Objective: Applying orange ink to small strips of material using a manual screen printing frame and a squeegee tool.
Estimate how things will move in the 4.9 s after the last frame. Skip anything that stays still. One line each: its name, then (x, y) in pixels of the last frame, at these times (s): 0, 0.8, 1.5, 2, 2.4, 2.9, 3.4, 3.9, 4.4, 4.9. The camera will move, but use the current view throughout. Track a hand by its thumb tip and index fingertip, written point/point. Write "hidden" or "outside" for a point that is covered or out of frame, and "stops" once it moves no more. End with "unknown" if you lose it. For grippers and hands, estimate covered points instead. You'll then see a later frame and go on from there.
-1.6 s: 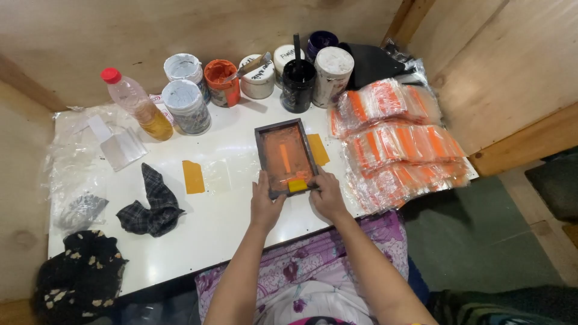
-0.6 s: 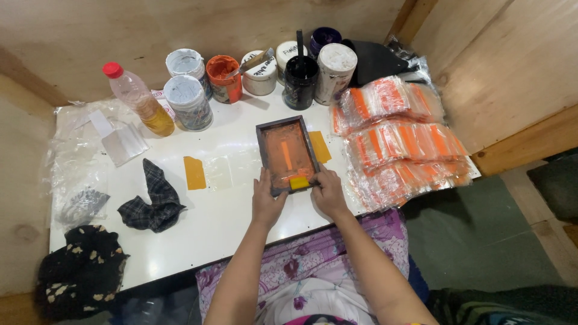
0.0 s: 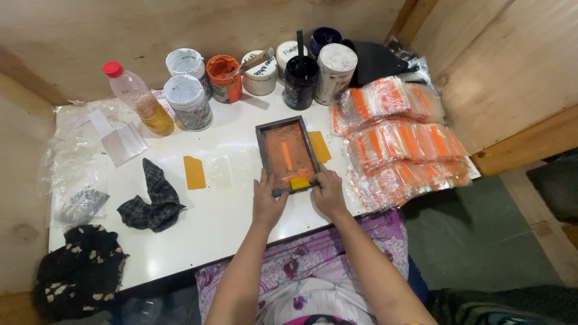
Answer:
small yellow squeegee: (299, 182) (299, 182) (299, 182) (299, 182) (299, 182) (299, 182) (299, 182) (301, 185) (304, 167) (305, 168)
left hand: (287, 195)/(273, 176) (290, 193)/(283, 175) (282, 187)/(273, 176) (262, 179)/(258, 168) (268, 181)/(262, 170) (269, 180)/(262, 169) (273, 182)/(266, 169) (291, 192)/(283, 177) (313, 216)/(301, 188) (317, 219)/(302, 189)
right hand: (317, 187)/(314, 184) (310, 190)/(311, 183) (311, 187)/(313, 177) (319, 175)/(322, 170) (319, 174)/(323, 170) (322, 173)/(323, 174) (321, 172)/(322, 174) (310, 181)/(314, 174) (311, 167)/(308, 164) (312, 165)/(311, 160)

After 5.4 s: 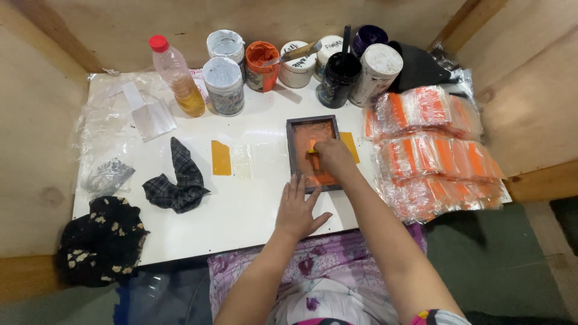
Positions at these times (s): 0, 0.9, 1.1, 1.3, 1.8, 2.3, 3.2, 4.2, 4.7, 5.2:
small yellow squeegee: (313, 151) (318, 165) (317, 142) (314, 146) (317, 164) (316, 167) (315, 132) (315, 167) (327, 157) (309, 137)
left hand: (332, 214)/(320, 187) (327, 213)/(322, 187) (327, 214)/(322, 188) (326, 214)/(322, 189) (325, 214)/(321, 188) (323, 212)/(321, 187) stops
right hand: (318, 153)/(318, 153) (323, 167)/(318, 163) (322, 152)/(319, 143) (319, 151)/(315, 148) (325, 164)/(320, 164) (324, 166)/(319, 167) (319, 134)/(314, 128) (321, 171)/(315, 169) (331, 155)/(330, 147) (319, 159)/(310, 140)

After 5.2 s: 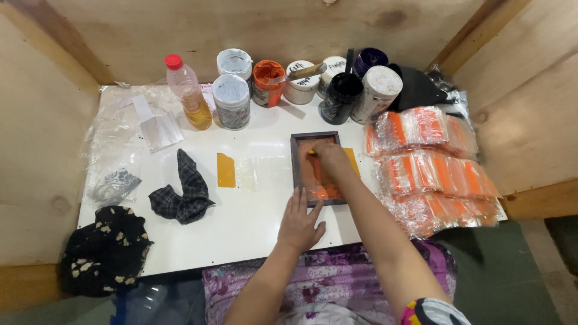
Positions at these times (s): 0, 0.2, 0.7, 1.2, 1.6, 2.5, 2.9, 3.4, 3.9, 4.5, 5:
dark screen printing frame with orange-inked mesh: (318, 168) (318, 168) (318, 170) (317, 168) (317, 167) (320, 169) (322, 170) (322, 170) (327, 166) (346, 158) (290, 166)
small yellow squeegee: (312, 152) (312, 173) (314, 149) (317, 172) (321, 190) (311, 199) stops
left hand: (323, 223)/(322, 201) (323, 223)/(322, 202) (323, 224)/(322, 204) (323, 223)/(321, 202) (323, 222)/(321, 201) (287, 191)/(277, 180) (291, 192)/(282, 180) (290, 192)/(282, 180) (290, 192)/(282, 179) (283, 189)/(277, 179) (275, 194)/(267, 185)
right hand: (321, 173)/(313, 154) (317, 183)/(314, 178) (319, 151)/(315, 151) (324, 185)/(320, 176) (325, 188)/(318, 184) (352, 188)/(355, 184) (344, 190)/(348, 190) (348, 189)/(348, 193) (355, 186)/(354, 189) (367, 184)/(367, 186) (314, 185)/(315, 189)

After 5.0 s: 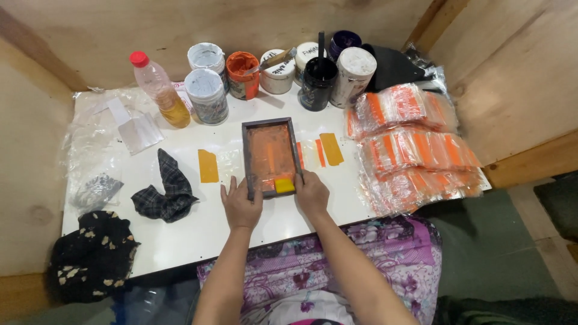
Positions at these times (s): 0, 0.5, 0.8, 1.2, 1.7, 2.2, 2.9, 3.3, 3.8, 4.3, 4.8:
small yellow squeegee: (284, 185) (284, 185) (284, 185) (284, 185) (284, 185) (284, 185) (288, 184) (286, 173) (283, 152) (278, 173) (277, 169)
left hand: (259, 187)/(250, 179) (265, 189)/(256, 178) (259, 188)/(252, 179) (263, 186)/(257, 177) (267, 187)/(259, 180) (277, 191)/(262, 176) (282, 194)/(273, 185) (284, 194)/(268, 181) (279, 190)/(262, 173) stops
right hand: (297, 174)/(299, 178) (303, 174)/(304, 175) (297, 175)/(300, 175) (305, 175)/(306, 175) (307, 177)/(308, 177) (309, 178)/(311, 175) (295, 188)/(293, 183) (294, 174)/(291, 170) (292, 156)/(288, 150) (288, 181)/(286, 175) (292, 174)/(288, 174)

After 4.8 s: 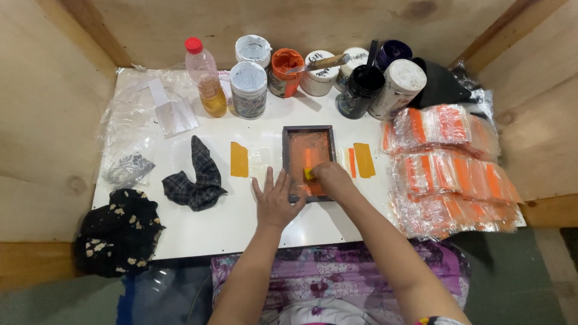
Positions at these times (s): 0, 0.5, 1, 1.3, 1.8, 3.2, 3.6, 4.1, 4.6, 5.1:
small yellow squeegee: (309, 173) (308, 150) (311, 173) (313, 189) (309, 170) (308, 181) (319, 156) (308, 163) (308, 189) (312, 181)
right hand: (318, 178)/(314, 178) (314, 158)/(311, 152) (323, 177)/(318, 175) (323, 192)/(319, 188) (316, 172)/(311, 168) (317, 182)/(313, 182) (321, 158)/(319, 151) (314, 166)/(311, 161) (319, 191)/(316, 191) (320, 185)/(315, 180)

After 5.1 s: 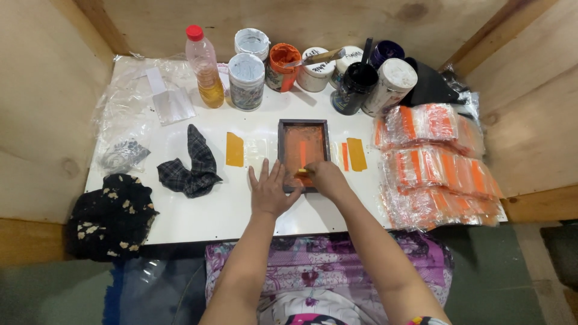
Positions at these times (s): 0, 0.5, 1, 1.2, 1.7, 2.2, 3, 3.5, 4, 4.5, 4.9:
small yellow squeegee: (303, 171) (306, 178) (319, 155) (311, 140) (300, 170) (299, 138) (295, 173) (304, 181) (310, 185) stops
left hand: (300, 187)/(284, 166) (305, 187)/(283, 167) (304, 188)/(283, 167) (304, 188)/(284, 167) (304, 188)/(283, 167) (302, 186)/(281, 167) (299, 187)/(280, 165) (276, 173)/(271, 159) (266, 171)/(268, 158) (272, 174)/(270, 160) (272, 175)/(270, 160)
right hand: (311, 176)/(306, 171) (314, 181)/(309, 177) (324, 159)/(322, 155) (316, 142)/(314, 138) (306, 174)/(303, 173) (301, 141)/(299, 135) (304, 178)/(296, 171) (312, 183)/(305, 176) (325, 174)/(332, 172) (327, 180)/(331, 176) (330, 178)/(331, 177)

